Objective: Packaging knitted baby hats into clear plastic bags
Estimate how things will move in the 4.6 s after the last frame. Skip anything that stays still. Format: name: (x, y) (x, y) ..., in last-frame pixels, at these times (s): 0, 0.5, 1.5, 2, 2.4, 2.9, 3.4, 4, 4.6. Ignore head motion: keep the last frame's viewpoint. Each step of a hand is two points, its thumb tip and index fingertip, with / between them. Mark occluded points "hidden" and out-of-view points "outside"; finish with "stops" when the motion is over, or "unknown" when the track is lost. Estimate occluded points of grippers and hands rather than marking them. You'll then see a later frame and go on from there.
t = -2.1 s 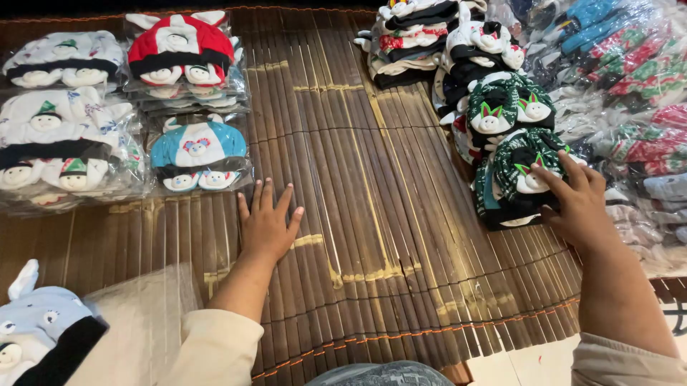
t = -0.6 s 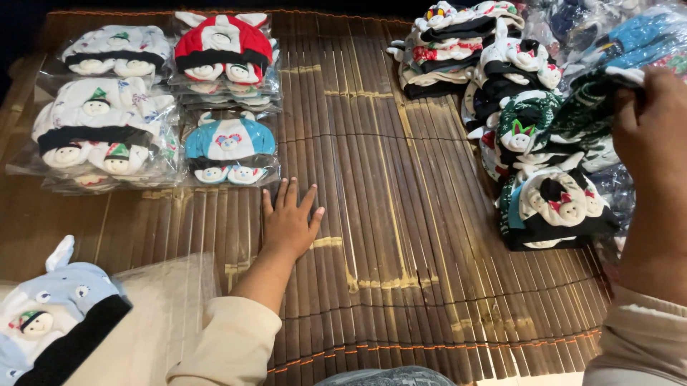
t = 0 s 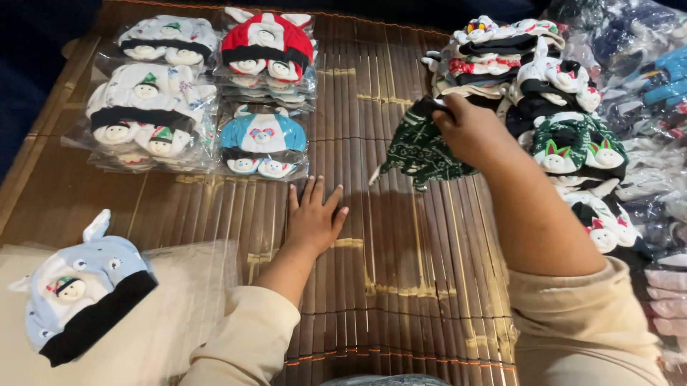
green patterned baby hat: (424, 145) (370, 189) (368, 234) (363, 246) (363, 246) (363, 246) (367, 241) (368, 241) (371, 232)
green baby bootie: hidden (349, 194) (352, 253) (295, 225) (309, 231) (307, 239) (295, 247) stops
green baby bootie: hidden (391, 196) (393, 250) (441, 230) (425, 227) (421, 227) (420, 227) (434, 239) (373, 272)
left hand: (346, 210)/(340, 188) (328, 215)/(326, 187) (371, 278)/(358, 232) (297, 229)/(289, 218) (307, 258)/(314, 229) (309, 269)/(315, 237) (359, 277)/(370, 250) (363, 258)/(368, 244) (353, 239)/(361, 229)
right hand: (436, 119)/(442, 109) (354, 220)/(355, 194) (377, 274)/(371, 242) (455, 228)/(450, 221) (414, 252)/(410, 227) (411, 255)/(403, 231) (410, 255)/(405, 229) (447, 239)/(445, 229) (364, 293)/(351, 280)

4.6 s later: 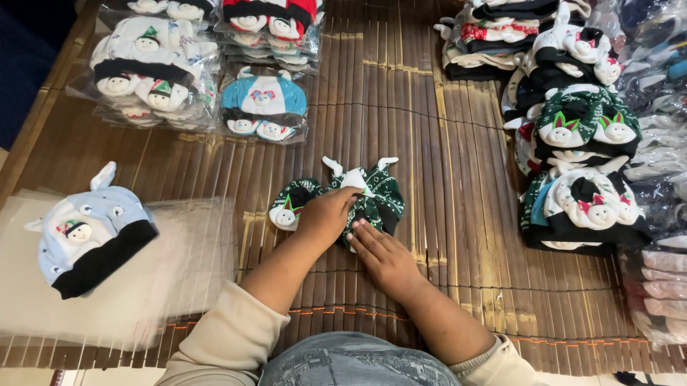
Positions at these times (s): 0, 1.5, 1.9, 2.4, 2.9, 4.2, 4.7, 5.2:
green patterned baby hat: (372, 195) (369, 201) (373, 198) (377, 202) (362, 209) (371, 195) stops
green baby bootie: (294, 204) (294, 204) (294, 204) (299, 194) (356, 182) (354, 233) (350, 236) (350, 229)
green baby bootie: (363, 220) (386, 234) stops
left hand: (353, 200)/(362, 191) (354, 229)/(369, 210) (360, 239)/(372, 212) (371, 249)/(373, 212) (350, 233)/(367, 211) (354, 213)/(354, 209) (350, 214)/(355, 215) (350, 222)/(351, 212)
right hand: (357, 248)/(346, 235) (393, 252)/(383, 233) (319, 235)/(318, 219) (291, 220)/(282, 195) (374, 181)/(374, 165) (356, 249)/(342, 238) (351, 244)/(356, 238) (346, 237)/(359, 234)

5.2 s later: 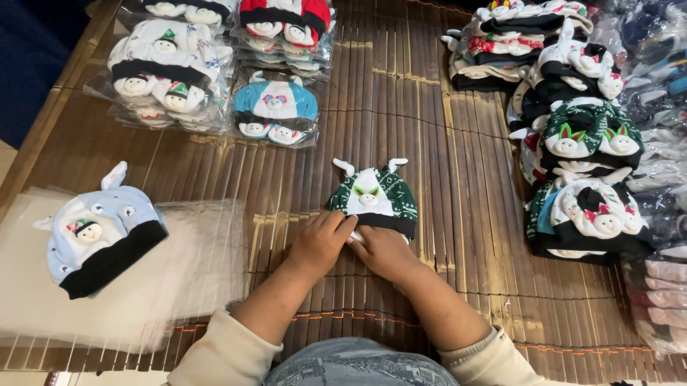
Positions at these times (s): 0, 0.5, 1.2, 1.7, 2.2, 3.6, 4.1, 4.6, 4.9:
green patterned baby hat: (374, 202) (371, 203) (370, 204) (372, 202) (371, 200) (362, 205) stops
green baby bootie: (404, 239) (404, 239) (404, 239) (386, 241) stops
left hand: (356, 229)/(357, 219) (336, 231)/(348, 225) (338, 230)/(341, 232) (367, 247)/(378, 215) (365, 247)/(374, 212) (271, 241)/(261, 200) (201, 272)/(194, 240) (194, 267)/(193, 245) (187, 266)/(188, 243)
right hand: (350, 243)/(363, 241) (350, 268)/(356, 243) (407, 236)/(411, 235) (392, 244)/(395, 245) (397, 242)/(399, 242) (360, 227)/(366, 194) (345, 211)/(343, 186) (237, 259)/(228, 245) (211, 266)/(196, 244)

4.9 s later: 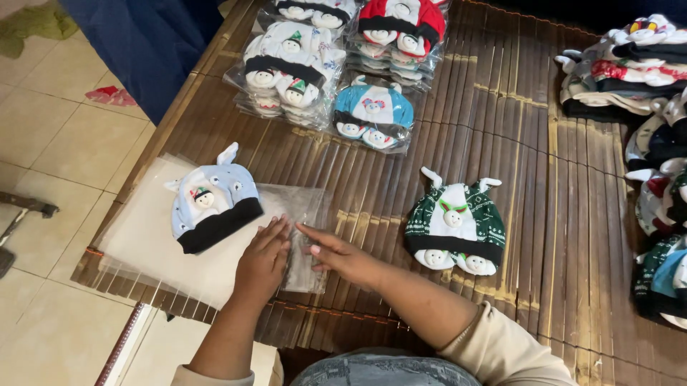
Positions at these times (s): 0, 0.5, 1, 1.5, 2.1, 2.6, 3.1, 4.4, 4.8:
green patterned baby hat: (455, 223) (455, 223) (455, 223) (460, 221) (494, 237) (504, 238) (507, 235) (494, 231) (522, 235)
green baby bootie: (435, 258) (435, 258) (435, 258) (435, 258) (480, 279) (485, 280) (505, 285) hidden hidden
green baby bootie: (477, 264) (477, 264) (477, 264) (471, 267) (518, 275) (520, 275) hidden hidden hidden
clear plastic bag: (258, 236) (269, 240) (338, 241) (352, 236) (370, 231) (371, 227) (371, 227) (376, 225) (393, 217)
left hand: (289, 243)/(292, 223) (274, 237)/(271, 212) (301, 247)/(299, 219) (342, 238)/(331, 215) (379, 250)/(374, 216) (452, 257)/(485, 252) (489, 269)/(495, 262) (407, 282)/(401, 261) (417, 258)/(439, 249)
right hand: (312, 247)/(299, 225) (336, 232)/(319, 232) (416, 244)/(408, 234) (477, 242)/(508, 245) (521, 251)/(541, 236) (524, 252)/(554, 243) (522, 253)/(547, 229) (501, 266)/(515, 242) (539, 267)/(557, 245)

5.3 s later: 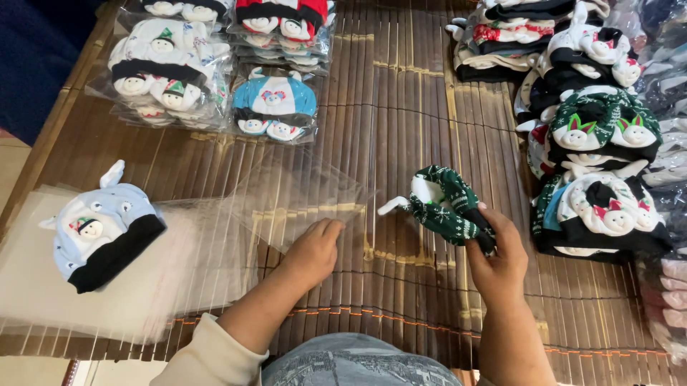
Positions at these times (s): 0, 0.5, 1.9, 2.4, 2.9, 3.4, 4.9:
green patterned baby hat: (448, 206) (385, 250) (373, 237) (380, 222) (383, 194) (376, 199) (385, 189)
clear plastic bag: (301, 202) (307, 204) (325, 208) (364, 210) (371, 194) (372, 197) (385, 206)
left hand: (333, 242)/(342, 229) (340, 234)/(343, 219) (354, 229)/(363, 203) (390, 255)/(401, 226) (414, 255)/(425, 234) (406, 252)/(419, 229) (357, 253)/(373, 225)
right hand: (468, 230)/(481, 208) (417, 269)/(412, 242) (398, 258)/(401, 234) (405, 256)/(417, 231) (387, 228)/(410, 202) (386, 264)/(380, 237) (374, 252)/(384, 218)

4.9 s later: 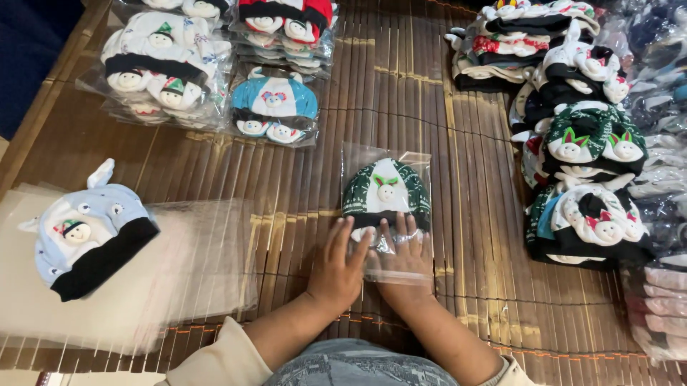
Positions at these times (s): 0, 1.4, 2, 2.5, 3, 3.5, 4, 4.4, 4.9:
green patterned baby hat: (386, 194) (383, 181) (383, 179) (382, 183) (388, 186) (383, 186) stops
green baby bootie: (363, 234) (364, 216) (365, 215) (362, 219) (371, 228) (366, 229) stops
green baby bootie: (401, 236) (401, 216) (401, 215) (400, 220) (395, 228) stops
left hand: (356, 257)/(374, 230) (350, 257)/(358, 222) (333, 224)/(329, 197) (329, 213)/(325, 191) (382, 184)/(389, 153) (376, 191)/(384, 158) (380, 186)/(384, 159) (379, 186)/(382, 160) (375, 190)/(376, 155)
right hand: (371, 256)/(383, 222) (367, 255)/(371, 219) (435, 215)/(433, 218) (428, 223)/(428, 222) (388, 180)/(396, 157) (381, 187)/(388, 160) stops

